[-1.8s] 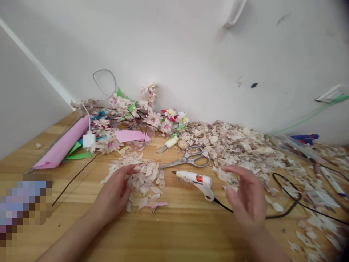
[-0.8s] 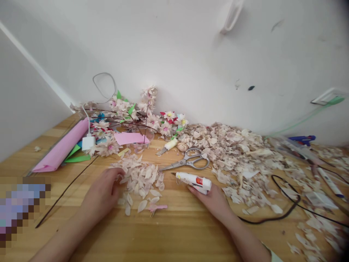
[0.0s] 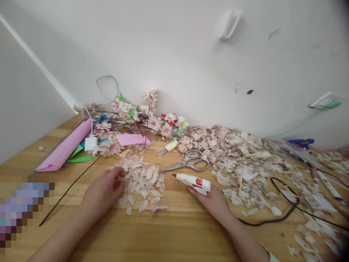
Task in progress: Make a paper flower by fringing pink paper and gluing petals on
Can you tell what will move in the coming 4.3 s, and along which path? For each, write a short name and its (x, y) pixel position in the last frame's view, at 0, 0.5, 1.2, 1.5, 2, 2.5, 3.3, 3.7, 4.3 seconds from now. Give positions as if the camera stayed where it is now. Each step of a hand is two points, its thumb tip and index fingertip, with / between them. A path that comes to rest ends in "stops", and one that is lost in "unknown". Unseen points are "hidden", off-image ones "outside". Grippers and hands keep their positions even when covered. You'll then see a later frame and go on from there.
white hot glue gun: (195, 182) (195, 182) (195, 181) (195, 181) (195, 182) (196, 182) (194, 191) (190, 198) (184, 204)
left hand: (121, 182)/(124, 174) (123, 181)/(124, 178) (127, 178)/(125, 170) (128, 179)/(125, 172) (125, 187)/(126, 178) (119, 190)/(126, 187) (144, 192)/(139, 177) (147, 186)/(139, 178) (151, 188)/(140, 180)
right hand: (190, 188)/(191, 182) (190, 188)/(191, 182) (191, 188)/(191, 182) (191, 188)/(191, 182) (191, 188)/(191, 182) (191, 188)/(191, 182) (187, 194)/(187, 190) (186, 198)/(185, 198) (182, 204)/(184, 210)

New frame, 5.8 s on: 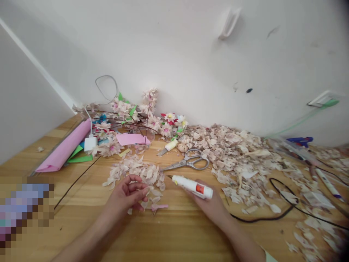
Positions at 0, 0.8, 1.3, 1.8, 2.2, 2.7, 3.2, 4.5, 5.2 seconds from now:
small pink paper flower: (158, 207) (158, 207) (160, 205) (162, 207) (161, 207) (163, 212) (162, 211) (170, 218) (170, 219)
pale dried petal: (151, 188) (149, 188) (147, 186) (147, 186) (146, 187) (146, 188) (146, 192) (165, 217) (166, 218)
left hand: (152, 189)/(141, 182) (148, 190)/(139, 180) (145, 186)/(137, 179) (145, 186)/(137, 180) (144, 186)/(136, 180) (143, 190)/(136, 181) (141, 191)/(132, 178) (154, 220)/(164, 213) (156, 220)/(165, 217)
right hand: (189, 191)/(189, 192) (169, 215)/(164, 210) (164, 210)/(165, 210) (169, 207)/(170, 204) (168, 211)/(169, 210) (176, 212)/(168, 211) (171, 212)/(166, 207) (171, 206)/(173, 215) (171, 207)/(173, 216)

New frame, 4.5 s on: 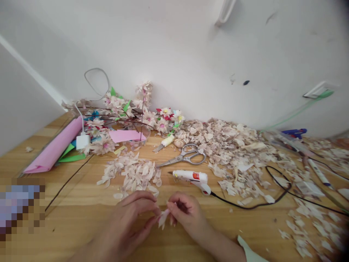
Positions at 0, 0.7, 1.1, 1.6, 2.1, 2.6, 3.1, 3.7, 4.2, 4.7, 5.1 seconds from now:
small pink paper flower: (165, 215) (165, 215) (163, 215) (161, 211) (162, 211) (161, 211) (159, 210) (155, 216) (159, 216) stops
pale dried petal: hidden hidden hidden hidden hidden hidden hidden (155, 196) (155, 196) (155, 192) (155, 188)
left hand: (150, 217)/(158, 210) (151, 217)/(160, 214) (146, 218)/(156, 204) (153, 211)/(155, 198) (152, 212)/(159, 203) (153, 211)/(160, 205) (152, 212)/(159, 203) (132, 186)/(133, 177) (140, 204)/(153, 191) (150, 196)/(159, 190) (152, 191)/(150, 182)
right hand: (166, 202)/(169, 211) (166, 203)/(169, 212) (166, 204)/(169, 214) (167, 205)/(168, 215) (166, 206)/(166, 217) (166, 206)/(166, 217) (166, 205)/(164, 215) (160, 205)/(160, 212) (171, 199)/(166, 197) (220, 178)/(214, 164) (187, 184)/(189, 178)

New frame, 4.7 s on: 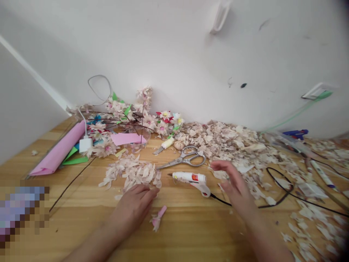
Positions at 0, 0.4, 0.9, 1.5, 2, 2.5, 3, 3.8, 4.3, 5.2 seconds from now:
white hot glue gun: (191, 178) (190, 178) (188, 194) (186, 195) (186, 195) (187, 195) (191, 180) stops
small pink paper flower: (159, 218) (159, 218) (159, 218) (159, 218) (159, 218) (159, 218) (159, 218) (157, 215) (161, 217) (168, 217)
pale dried petal: (155, 193) (155, 190) (153, 189) (153, 190) (153, 190) (154, 190) (155, 192) (153, 191) (149, 187) (164, 216)
left hand: (150, 197)/(159, 192) (151, 192)/(150, 184) (151, 189)/(142, 180) (151, 189)/(143, 181) (152, 190)/(144, 181) (151, 190)/(144, 181) (151, 193)/(144, 182) (149, 192)/(142, 181) (146, 188)/(137, 179) (148, 225)/(170, 217)
right hand: (217, 179)/(212, 165) (187, 186)/(188, 180) (182, 202)/(187, 200) (181, 202)/(187, 202) (181, 201)/(187, 202) (182, 202)/(188, 203) (185, 187)/(186, 182) (166, 211)/(161, 213) (170, 212)/(170, 208) (170, 216)/(170, 216)

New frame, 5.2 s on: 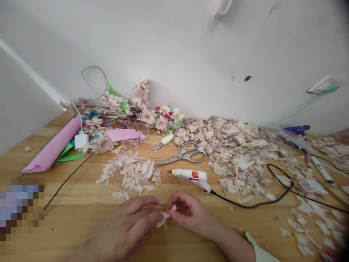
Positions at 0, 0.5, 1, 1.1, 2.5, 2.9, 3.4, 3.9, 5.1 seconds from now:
small pink paper flower: (167, 215) (168, 215) (165, 213) (165, 212) (164, 209) (164, 208) (162, 209) (158, 214) (159, 213)
left hand: (146, 223)/(169, 216) (146, 221)/(168, 214) (150, 214)/(158, 203) (151, 213)/(156, 199) (153, 210)/(158, 202) (153, 208)/(156, 197) (154, 207)/(154, 193) (132, 179)/(129, 174) (151, 183)/(160, 172)
right hand: (169, 213)/(169, 213) (169, 213)/(169, 213) (168, 210)/(167, 211) (168, 210)/(167, 211) (167, 209)/(166, 210) (166, 209)/(165, 210) (166, 212)/(163, 211) (164, 210)/(164, 212) (200, 191)/(195, 173)

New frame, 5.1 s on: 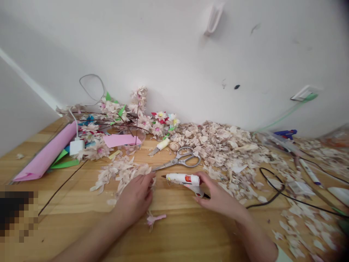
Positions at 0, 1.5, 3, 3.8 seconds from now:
left hand: (147, 189)/(156, 177) (141, 175)/(131, 160) (138, 179)/(137, 164) (142, 196)/(151, 184)
right hand: (196, 196)/(191, 178) (186, 186)/(184, 181) stops

